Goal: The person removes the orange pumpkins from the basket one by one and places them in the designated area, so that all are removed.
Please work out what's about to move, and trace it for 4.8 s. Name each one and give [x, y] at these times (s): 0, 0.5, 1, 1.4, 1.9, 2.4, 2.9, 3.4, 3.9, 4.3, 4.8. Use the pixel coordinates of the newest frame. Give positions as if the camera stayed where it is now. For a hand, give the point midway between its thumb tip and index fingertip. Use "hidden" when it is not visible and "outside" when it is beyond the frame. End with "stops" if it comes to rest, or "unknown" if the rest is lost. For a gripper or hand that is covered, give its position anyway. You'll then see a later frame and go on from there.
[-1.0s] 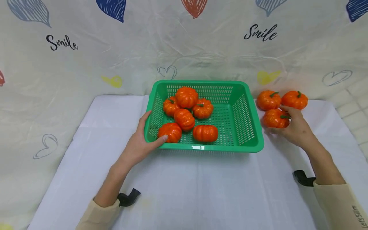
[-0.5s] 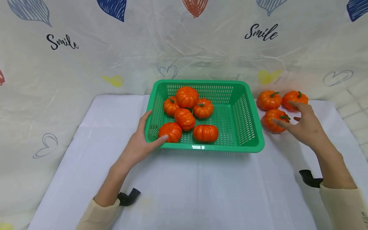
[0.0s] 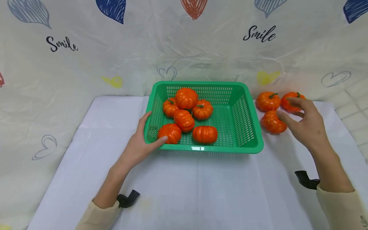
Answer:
orange toy pumpkin: [205, 135] [205, 135] [205, 135] [205, 135] [205, 135] [205, 135] [205, 135] [204, 134] [205, 130] [207, 128] [211, 127]
right hand: [289, 106] [277, 105] [258, 110] [245, 115] [228, 122] [218, 127] [213, 132] [211, 133] [209, 124] [212, 122] [213, 122]

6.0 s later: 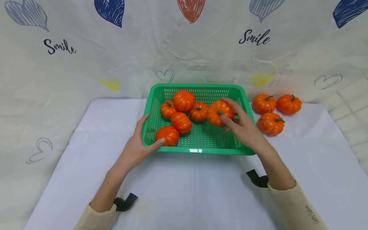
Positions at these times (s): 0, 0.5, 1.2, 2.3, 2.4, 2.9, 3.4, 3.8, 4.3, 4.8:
orange toy pumpkin: [221, 113] [226, 108] [240, 105] [266, 108] [269, 108] [282, 113] [288, 114] [292, 117] [300, 118] [304, 120]
right hand: [227, 106] [230, 108] [244, 104] [273, 109] [277, 109] [291, 113] [296, 114] [301, 117] [309, 118] [314, 119]

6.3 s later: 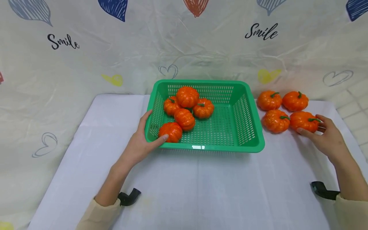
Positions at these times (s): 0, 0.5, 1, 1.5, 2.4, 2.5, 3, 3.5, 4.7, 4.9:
right hand: [316, 122] [323, 119] [329, 111] [316, 106] [271, 109] [266, 109] [242, 112] [226, 117] [205, 120] [203, 122]

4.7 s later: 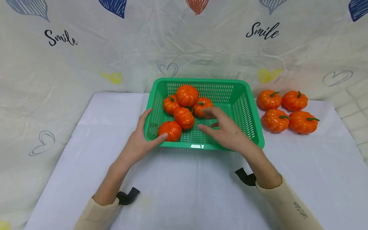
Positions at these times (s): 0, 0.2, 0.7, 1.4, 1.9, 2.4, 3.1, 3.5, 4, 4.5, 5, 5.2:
right hand: [205, 119] [203, 121] [198, 120] [192, 118] [195, 122] [193, 121] stops

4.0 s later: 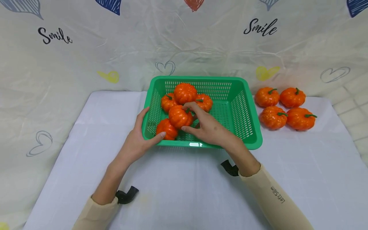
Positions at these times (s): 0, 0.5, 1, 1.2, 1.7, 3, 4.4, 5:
orange toy pumpkin: [180, 117] [180, 120] [182, 121] [183, 118] [188, 114] [216, 110] [257, 115] [272, 121]
right hand: [186, 119] [188, 117] [188, 122] [189, 119] [193, 115] [222, 110] [264, 116] [280, 121]

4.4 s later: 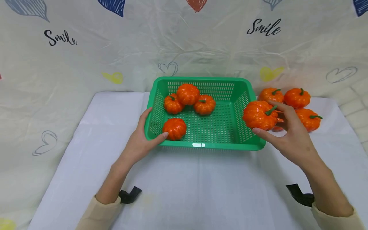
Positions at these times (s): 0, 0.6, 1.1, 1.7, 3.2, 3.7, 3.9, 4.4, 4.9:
orange toy pumpkin: [260, 116] [272, 121] [283, 129] [283, 136] [281, 143] stops
right hand: [267, 117] [284, 122] [292, 130] [291, 137] [290, 142] [296, 138] [300, 133] [299, 127] [279, 125]

